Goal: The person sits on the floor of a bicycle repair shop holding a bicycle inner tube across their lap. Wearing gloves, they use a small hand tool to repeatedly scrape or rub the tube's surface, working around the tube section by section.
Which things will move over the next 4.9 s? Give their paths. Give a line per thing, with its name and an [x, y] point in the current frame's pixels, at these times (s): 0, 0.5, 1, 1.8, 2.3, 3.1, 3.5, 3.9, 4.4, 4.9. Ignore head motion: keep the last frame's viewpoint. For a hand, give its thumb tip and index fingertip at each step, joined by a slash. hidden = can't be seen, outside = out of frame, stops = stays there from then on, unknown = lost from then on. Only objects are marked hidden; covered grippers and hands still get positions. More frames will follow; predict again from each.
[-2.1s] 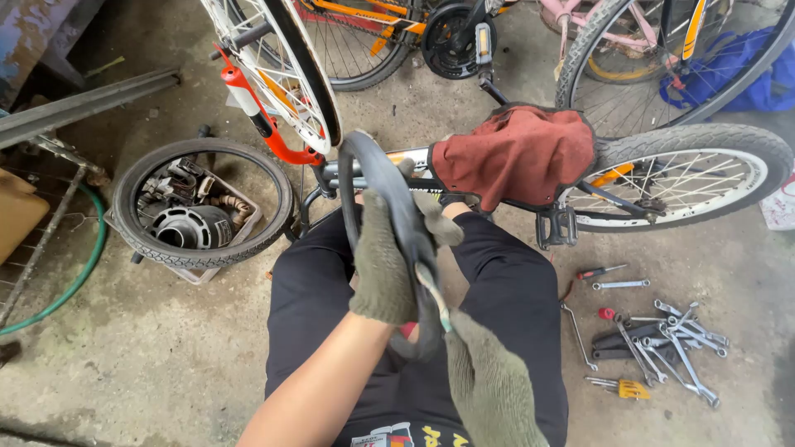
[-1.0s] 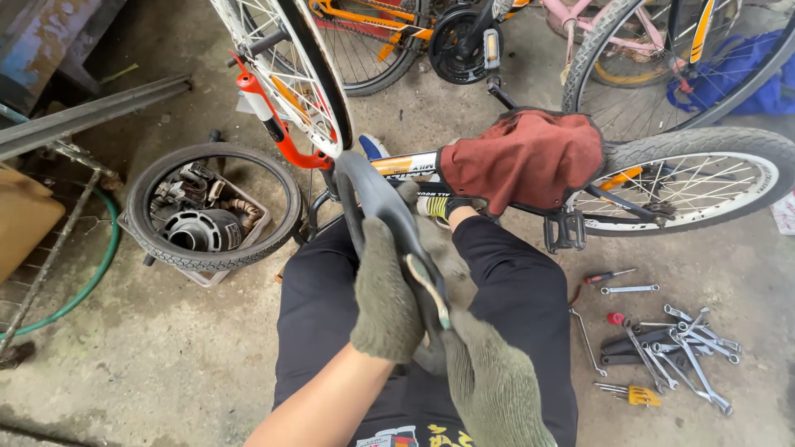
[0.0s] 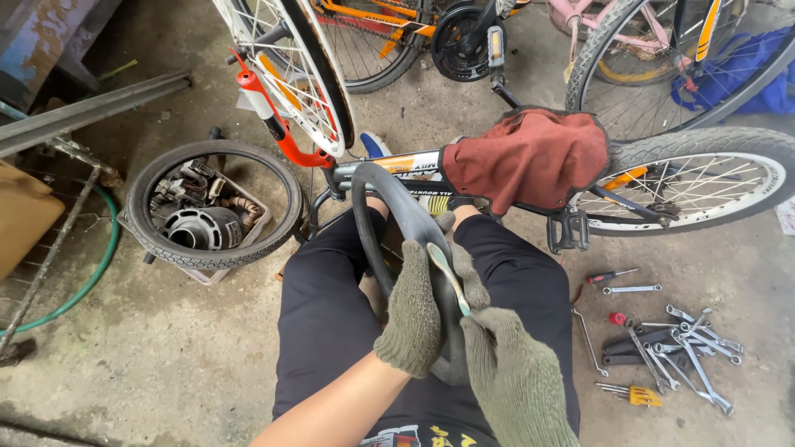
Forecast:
dark grey bicycle inner tube: [416, 230] [419, 225] [418, 228] [424, 219] [408, 223] [415, 231] [404, 229] [409, 234] [394, 238] [409, 231]
white and green toothbrush: [451, 277] [451, 290] [449, 303] [448, 274] [442, 301] [446, 297] [430, 280] [441, 284] [434, 303] [428, 268]
left hand: [411, 240]/[453, 217] [403, 220]/[444, 202] [393, 201]/[431, 179] [410, 214]/[448, 198] [379, 193]/[420, 177] [393, 211]/[432, 195] [381, 215]/[423, 201] [394, 226]/[430, 209] [355, 208]/[407, 189] [386, 244]/[457, 235]
right hand: [468, 334]/[481, 321] [467, 345]/[476, 329] [461, 352]/[472, 341] [460, 325]/[471, 316] [453, 353]/[461, 340] [457, 347]/[467, 339] [444, 336]/[452, 325] [453, 337]/[464, 326] [446, 357]/[456, 342] [444, 321]/[454, 311]

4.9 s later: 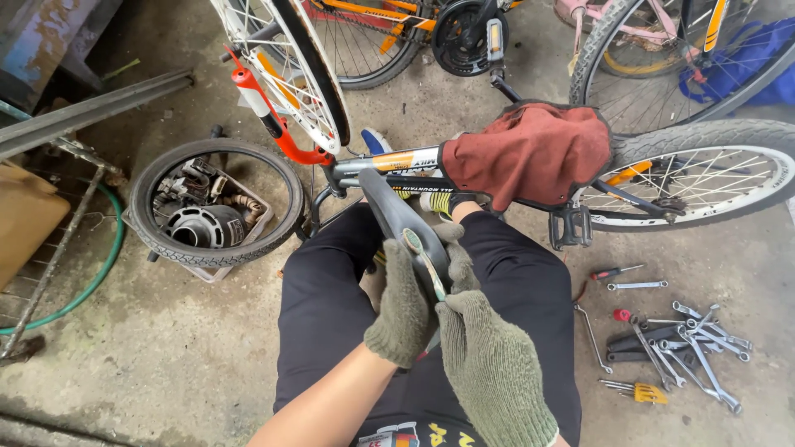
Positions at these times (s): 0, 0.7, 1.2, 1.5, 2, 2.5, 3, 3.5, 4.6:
dark grey bicycle inner tube: [407, 227] [412, 217] [413, 230] [421, 213] [403, 236] [410, 239] [412, 234] [411, 253] [416, 236]
white and green toothbrush: [427, 264] [444, 248] [446, 292] [445, 248] [479, 304] [473, 280] [467, 287] [450, 308] [443, 294]
left hand: [384, 240]/[457, 231] [413, 230]/[460, 226] [381, 201]/[437, 189] [407, 214]/[457, 199] [348, 173]/[394, 162] [423, 223]/[430, 193] [425, 245]/[438, 240] [407, 207]/[421, 210] [394, 215]/[434, 220]
right hand: [443, 318]/[453, 308] [458, 316]/[471, 306] [458, 343]/[469, 333] [456, 299]/[469, 292] [483, 349]/[494, 334] [437, 325]/[442, 323] [430, 328]/[439, 330] [422, 353]/[434, 354] [452, 329]/[459, 327]

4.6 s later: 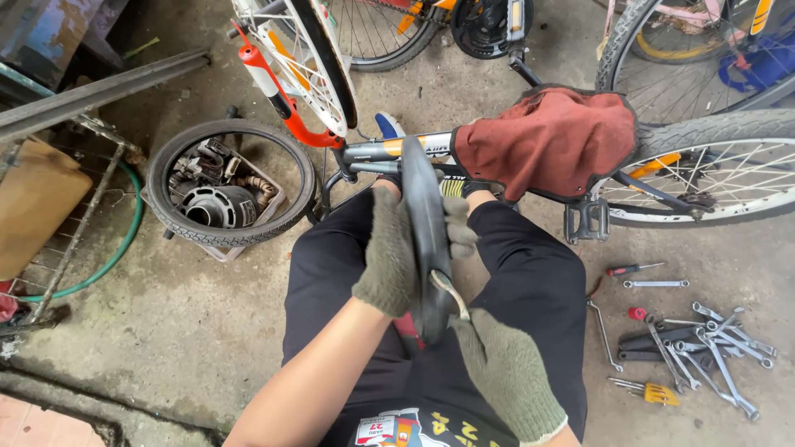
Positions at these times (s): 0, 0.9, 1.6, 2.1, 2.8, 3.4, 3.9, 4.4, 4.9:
dark grey bicycle inner tube: [426, 233] [404, 245] [436, 231] [478, 295] [502, 309] [500, 299] [499, 290] [499, 297] [518, 320]
white and green toothbrush: [452, 294] [454, 271] [488, 262] [540, 290] [529, 283] [550, 276] [555, 259] [541, 258] [424, 271]
left hand: [403, 211]/[445, 217] [398, 231]/[402, 214] [433, 319]/[431, 213] [350, 197]/[354, 170] [404, 225]/[396, 213] [377, 202]/[384, 199] [397, 214]/[384, 202] [395, 223]/[396, 213] [382, 224]/[392, 217]
right hand: [460, 331]/[466, 329] [432, 306]/[440, 305] [469, 302]/[471, 275] [576, 309]/[570, 279] [542, 322]/[551, 300] [555, 306]/[564, 284] [561, 291]/[572, 271] [538, 305]/[558, 262] [430, 303]/[431, 285]

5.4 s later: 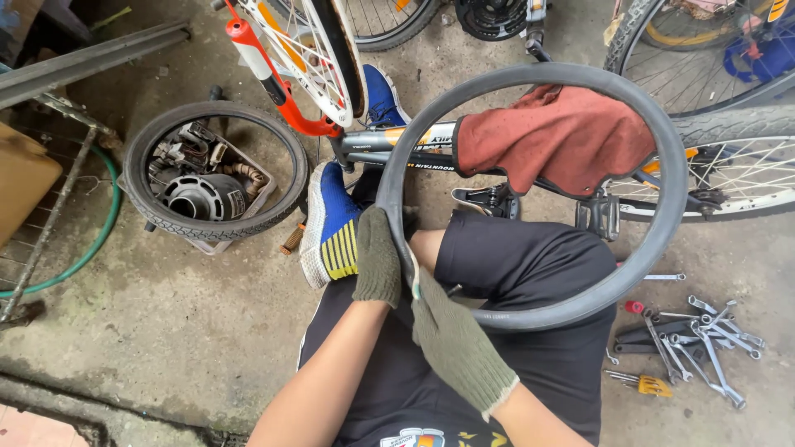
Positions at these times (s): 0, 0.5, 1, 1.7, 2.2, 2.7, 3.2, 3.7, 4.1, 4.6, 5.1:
dark grey bicycle inner tube: [522, 320] [526, 320] [531, 323] [511, 316] [507, 307] [509, 309] [511, 303] [510, 313] [523, 312] [537, 312] [545, 310]
white and green toothbrush: [414, 273] [413, 271] [415, 270] [424, 296] [420, 307] [452, 311] [430, 312] [526, 322] [487, 331] [513, 328] [510, 338]
left hand: [376, 218]/[385, 209] [393, 227]/[385, 210] [395, 222]/[390, 210] [380, 208]/[393, 206] [370, 200]/[381, 199] [396, 207]/[392, 208] [396, 209]/[387, 203] [422, 240]/[381, 194] [454, 333]/[473, 295] [467, 322]/[479, 296] [467, 323]/[483, 296]
right hand: [423, 327]/[417, 296] [422, 330]/[415, 306] [437, 314]/[419, 294] [431, 345]/[433, 297] [433, 350]/[437, 310] [471, 354]/[475, 352] [440, 352]/[449, 358] [538, 365]/[550, 376] [507, 368]/[521, 376] [534, 367]/[549, 377] [540, 375]/[554, 386]

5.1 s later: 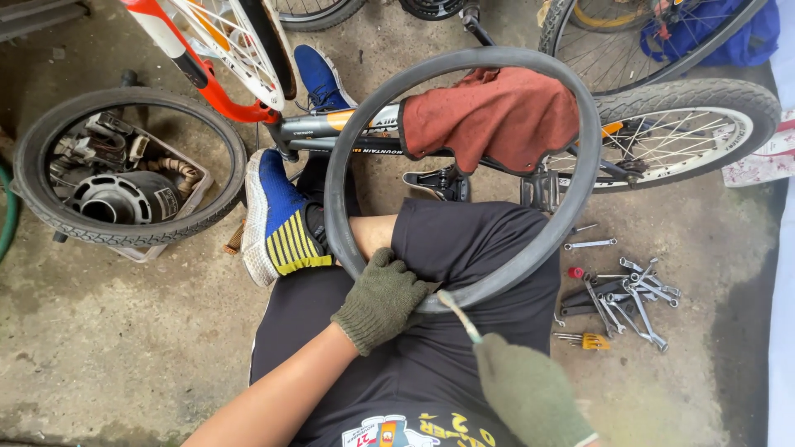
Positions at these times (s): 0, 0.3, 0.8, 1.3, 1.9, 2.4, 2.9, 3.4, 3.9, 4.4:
dark grey bicycle inner tube: [491, 286] [490, 283] [490, 280] [493, 278] [491, 273] [492, 274] [500, 272] stops
white and green toothbrush: [461, 317] [546, 263] [546, 266] [560, 260] [524, 272] [514, 274] [501, 296] [507, 298] [508, 291] [505, 288]
left hand: [419, 308]/[432, 279] [438, 316]/[425, 284] [435, 315]/[427, 283] [416, 304]/[432, 274] [449, 309]/[435, 280] [473, 302]/[468, 262] [469, 299]/[465, 264] [471, 303]/[466, 266] [465, 304]/[466, 265] [463, 306]/[466, 264]
right hand: [491, 349]/[505, 357] [558, 309]/[568, 324] [559, 313]/[571, 327] [565, 306]/[579, 310] [539, 312]/[542, 287] [535, 308]/[544, 316] [523, 325]/[537, 331] [530, 327]/[542, 335] [532, 322]/[546, 330] [527, 317]/[542, 325]

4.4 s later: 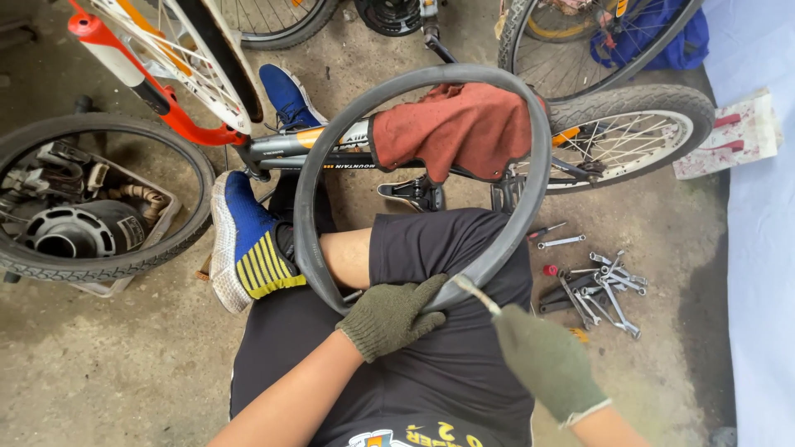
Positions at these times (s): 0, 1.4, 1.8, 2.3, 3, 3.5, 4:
dark grey bicycle inner tube: [475, 276] [474, 271] [474, 272] [476, 272] [470, 273] [469, 269] [452, 262]
white and green toothbrush: [479, 296] [482, 293] [487, 277] [490, 274] [494, 276] [506, 257] [487, 267]
left hand: [439, 318]/[440, 275] [436, 312]/[437, 272] [437, 312]/[438, 272] [437, 313]/[439, 272] [449, 304]/[439, 267] [442, 301]/[440, 269] [408, 302]/[411, 280]
right hand: [502, 322]/[517, 329] [501, 320]/[519, 330] [502, 308]/[520, 318] [503, 305]/[521, 318] [510, 306]/[524, 317] [519, 294]/[534, 302] [504, 297]/[516, 308]

